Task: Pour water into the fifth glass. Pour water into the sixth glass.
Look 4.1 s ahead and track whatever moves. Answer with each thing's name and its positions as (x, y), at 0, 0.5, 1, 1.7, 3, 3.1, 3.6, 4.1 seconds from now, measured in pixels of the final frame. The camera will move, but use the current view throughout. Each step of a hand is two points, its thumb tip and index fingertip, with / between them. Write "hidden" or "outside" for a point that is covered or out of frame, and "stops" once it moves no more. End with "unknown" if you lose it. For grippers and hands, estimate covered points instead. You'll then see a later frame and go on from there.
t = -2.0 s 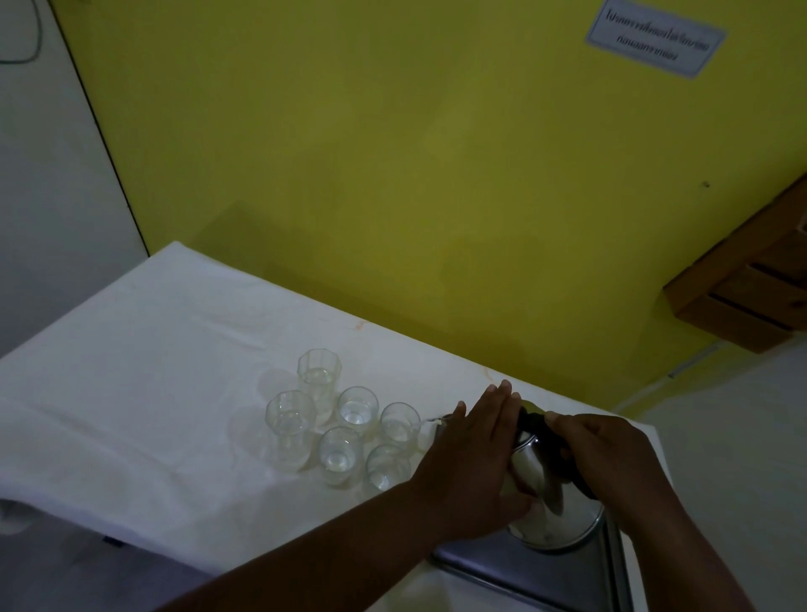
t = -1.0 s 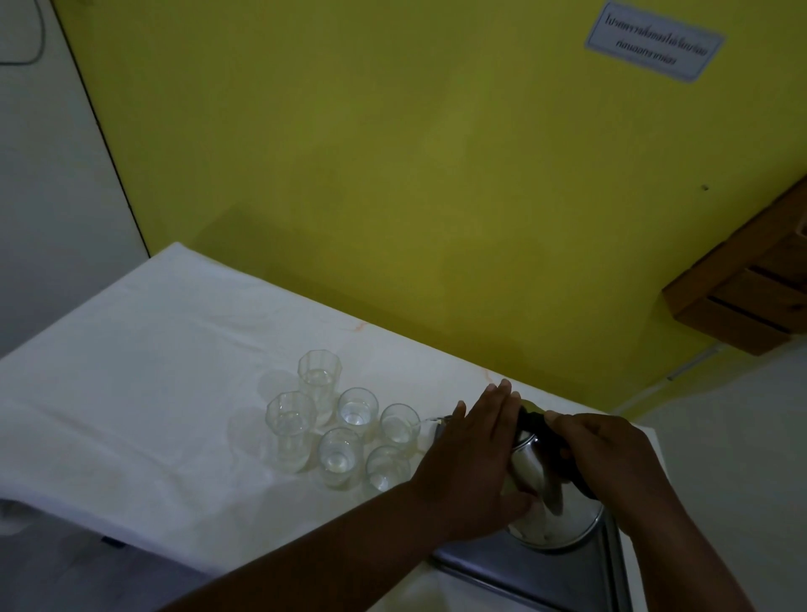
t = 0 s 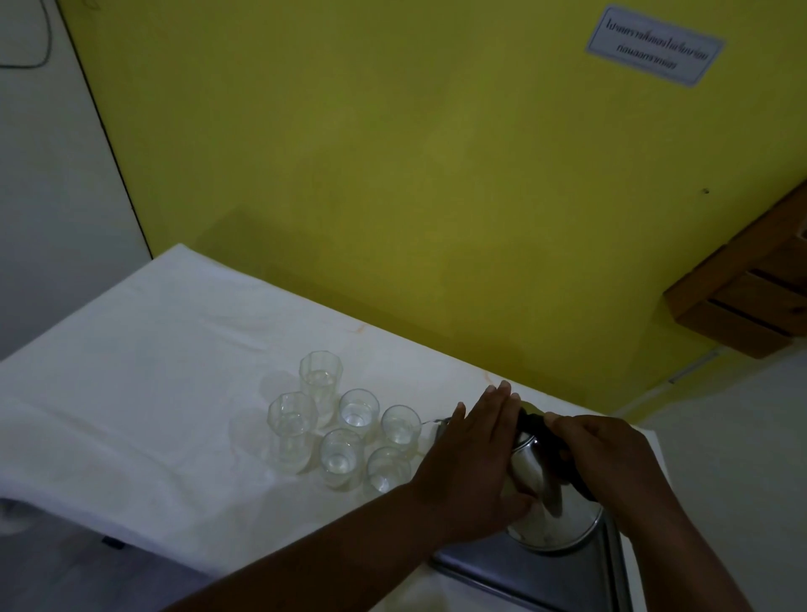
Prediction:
stainless steel kettle with black handle: (530, 480) (529, 476) (527, 473) (520, 467) (510, 528) (510, 527) (512, 518) (511, 516)
left hand: (532, 492)/(513, 392) (532, 488)/(513, 389) (531, 485)/(512, 387) (528, 484)/(518, 391) (508, 554)/(480, 442) (507, 552)/(478, 442) (502, 547)/(475, 436) (501, 546)/(474, 433)
right hand: (549, 412)/(560, 458) (550, 408)/(566, 457) (548, 406)/(559, 453) (550, 417)/(564, 465) (517, 461)/(549, 508) (515, 458)/(543, 505) (511, 451)/(541, 490) (507, 450)/(540, 488)

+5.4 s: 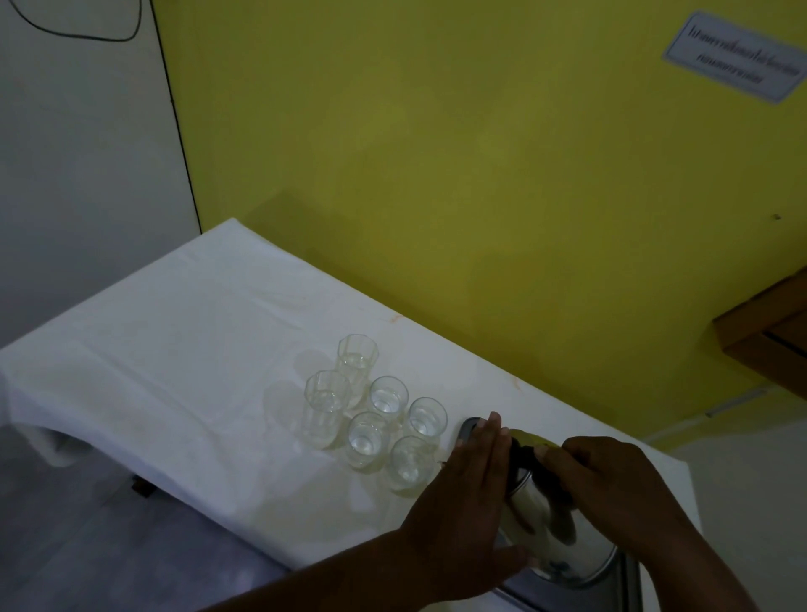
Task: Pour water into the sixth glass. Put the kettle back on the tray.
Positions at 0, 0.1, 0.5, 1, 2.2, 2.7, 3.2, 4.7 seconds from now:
stainless steel kettle with black handle: (545, 509) (545, 509) (545, 507) (547, 503) (545, 498) (545, 495) (543, 493) (569, 526)
left hand: (530, 543)/(506, 428) (529, 543)/(507, 427) (533, 542)/(506, 426) (531, 537)/(507, 425) (533, 534)/(506, 420) (533, 532)/(505, 419) (531, 533)/(500, 421) (625, 575)/(607, 483)
right hand: (540, 443)/(579, 485) (544, 445)/(578, 484) (541, 443)/(574, 481) (542, 440)/(578, 480) (537, 432)/(573, 474) (533, 432)/(578, 474) (536, 432)/(574, 470) (581, 566)/(569, 576)

